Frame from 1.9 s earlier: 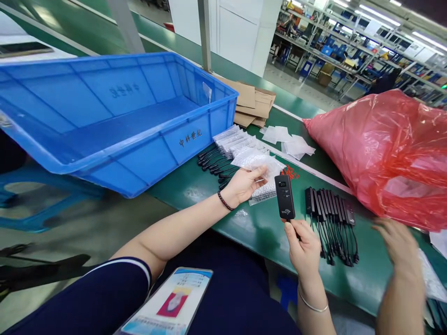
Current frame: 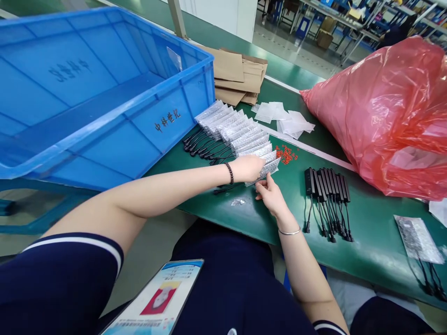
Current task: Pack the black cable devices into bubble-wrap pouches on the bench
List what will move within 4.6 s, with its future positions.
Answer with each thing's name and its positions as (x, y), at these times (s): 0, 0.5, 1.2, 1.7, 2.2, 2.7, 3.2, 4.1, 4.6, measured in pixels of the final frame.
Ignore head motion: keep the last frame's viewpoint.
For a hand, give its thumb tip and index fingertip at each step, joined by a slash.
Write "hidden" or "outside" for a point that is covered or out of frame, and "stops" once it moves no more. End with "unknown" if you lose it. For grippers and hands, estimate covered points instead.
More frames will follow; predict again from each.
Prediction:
black cable device: (309, 181) (309, 181) (291, 178) (276, 189) (274, 194) (272, 194) (244, 168) (328, 167) (331, 169)
bubble-wrap pouch: hidden hidden hidden hidden hidden hidden hidden (282, 108) (285, 122)
left hand: (260, 174)/(261, 170) (270, 179)/(273, 170) (290, 184)/(288, 174) (285, 194)/(288, 180) (272, 209)/(279, 180) (270, 207)/(276, 179) (248, 184)/(249, 157) (279, 116)/(276, 115) (278, 105)/(274, 109)
right hand: (256, 182)/(266, 170) (310, 202)/(314, 202) (289, 205)/(284, 206) (283, 208)/(283, 206) (280, 196)/(281, 196) (278, 195)/(278, 194) (271, 192)/(283, 190) (320, 177)/(309, 174) (315, 181)/(311, 176)

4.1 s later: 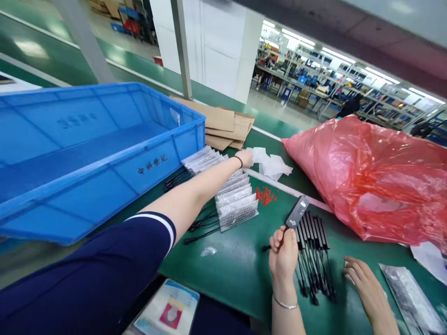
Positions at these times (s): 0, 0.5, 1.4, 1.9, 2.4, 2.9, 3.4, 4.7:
black cable device: (297, 212) (300, 214) (262, 228) (259, 224) (257, 229) (243, 222) (247, 219) (240, 221)
bubble-wrap pouch: (259, 155) (255, 171) (235, 191) (255, 222) (254, 229) (242, 221) (248, 218) (241, 220)
black cable device: hidden hidden (289, 231) (289, 231) (289, 231) (289, 231) (298, 231) (271, 261)
left hand: (257, 162)/(255, 161) (250, 158)/(247, 160) (235, 200)/(235, 202) (252, 255)/(252, 245) (247, 249)/(247, 244) (231, 223)/(232, 225) (238, 231)/(243, 232) (274, 263)/(277, 247)
right hand: (287, 224)/(279, 220) (283, 228)/(281, 221) (256, 268)/(254, 272) (257, 264)/(261, 264) (241, 273)/(258, 256) (235, 246)/(246, 227) (287, 247)/(288, 243) (263, 283)/(255, 283)

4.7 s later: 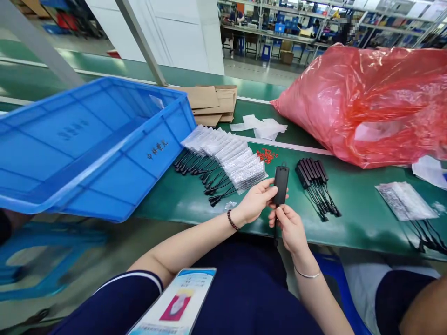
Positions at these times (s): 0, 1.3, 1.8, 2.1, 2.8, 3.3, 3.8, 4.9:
black cable device: (280, 186) (286, 205) (303, 206) (309, 202) (311, 197) (308, 196) (294, 179) (275, 148)
left hand: (283, 187)/(285, 181) (286, 220)/(291, 194) (300, 218)/(304, 196) (302, 214)/(306, 193) (302, 210)/(307, 192) (300, 208)/(306, 189) (290, 193)/(293, 175) (269, 150)/(273, 155)
right hand: (279, 208)/(274, 212) (294, 203)/(294, 204) (309, 203)/(309, 205) (311, 201)/(311, 202) (313, 198)/(314, 200) (312, 195)/(312, 197) (299, 183)/(299, 184) (271, 169)/(266, 175)

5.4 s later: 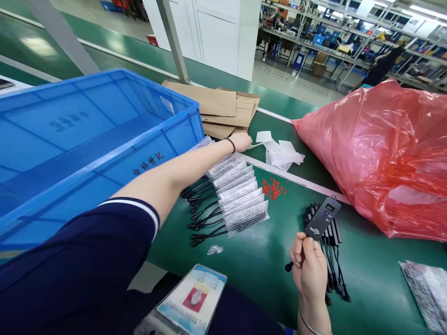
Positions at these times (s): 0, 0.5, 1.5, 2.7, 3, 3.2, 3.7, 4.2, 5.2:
black cable device: (323, 219) (310, 202) (276, 217) (249, 221) (253, 224) (246, 224) stops
bubble-wrap pouch: (254, 144) (276, 223) (273, 220) (250, 221) (253, 223) (246, 223) stops
black cable device: hidden hidden (308, 237) (308, 237) (311, 233) (316, 235) (292, 240) (281, 245) (284, 255)
left hand: (245, 147)/(247, 148) (268, 240)/(272, 231) (278, 244)/(273, 240) (243, 227)/(243, 220) (248, 227)/(248, 223) (274, 251)/(277, 243) (295, 239)/(296, 230) (287, 247)/(289, 231) (276, 264)/(289, 237)
right hand: (307, 238)/(297, 236) (294, 225)/(284, 222) (282, 252)/(271, 254) (255, 248)/(259, 230) (338, 264)/(340, 267) (388, 289)/(380, 296) (289, 256)/(280, 261) (291, 263)/(290, 260) (289, 250)/(288, 250)

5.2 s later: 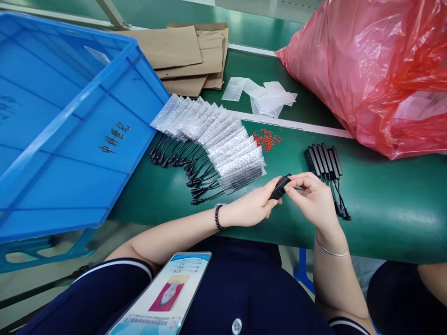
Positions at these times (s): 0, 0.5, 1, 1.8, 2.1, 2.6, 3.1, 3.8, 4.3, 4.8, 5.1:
black cable device: (280, 188) (277, 183) (167, 127) (326, 147) (325, 150) (348, 145) (312, 167) (270, 168) (267, 176) (249, 182) (247, 176)
bubble-wrap pouch: (234, 89) (234, 89) (234, 89) (237, 82) (241, 80) (279, 166) (239, 136) (264, 165) (265, 173) (249, 181) (248, 174)
left hand: (276, 201)/(288, 176) (275, 201)/(281, 173) (173, 134)/(174, 106) (232, 95)/(235, 95) (233, 79)/(235, 82) (260, 148)/(263, 147) (245, 144)/(248, 145) (272, 188)/(276, 176) (262, 196)/(256, 197) (234, 190)/(237, 188) (240, 180)/(239, 174)
right hand: (288, 187)/(287, 188) (282, 186)/(284, 188) (223, 210)/(222, 214) (304, 175)/(296, 175) (309, 174)/(299, 173) (320, 173)/(312, 170) (301, 203)/(292, 203) (282, 205)/(277, 210) (267, 216)/(265, 213) (245, 208)/(245, 189) (243, 198)/(242, 181)

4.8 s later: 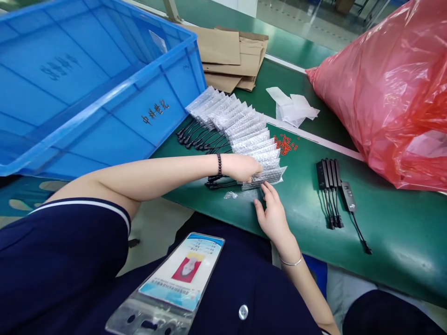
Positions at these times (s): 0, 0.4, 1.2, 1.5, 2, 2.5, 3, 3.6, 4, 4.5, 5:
black cable device: (321, 175) (321, 175) (303, 172) (299, 171) (301, 205) (298, 214) (292, 199) (290, 200) (289, 200) (285, 194) (197, 154)
left hand: (250, 182)/(254, 181) (257, 175)/(257, 169) (301, 181)/(307, 166) (298, 178)/(305, 167) (305, 208)/(304, 197) (309, 221)/(307, 204) (286, 212)/(299, 196) (283, 212)/(297, 197) (282, 212)/(298, 197) (278, 208)/(289, 186) (204, 158)/(209, 147)
right hand: (258, 200)/(260, 183) (258, 191)/(259, 176) (311, 197)/(306, 199) (297, 198)/(292, 201) (312, 207)/(313, 202) (322, 215)/(317, 214) (297, 202)/(297, 201) (298, 201)/(297, 201) (297, 201)/(296, 202) (290, 198)/(292, 199) (236, 198)/(235, 201)

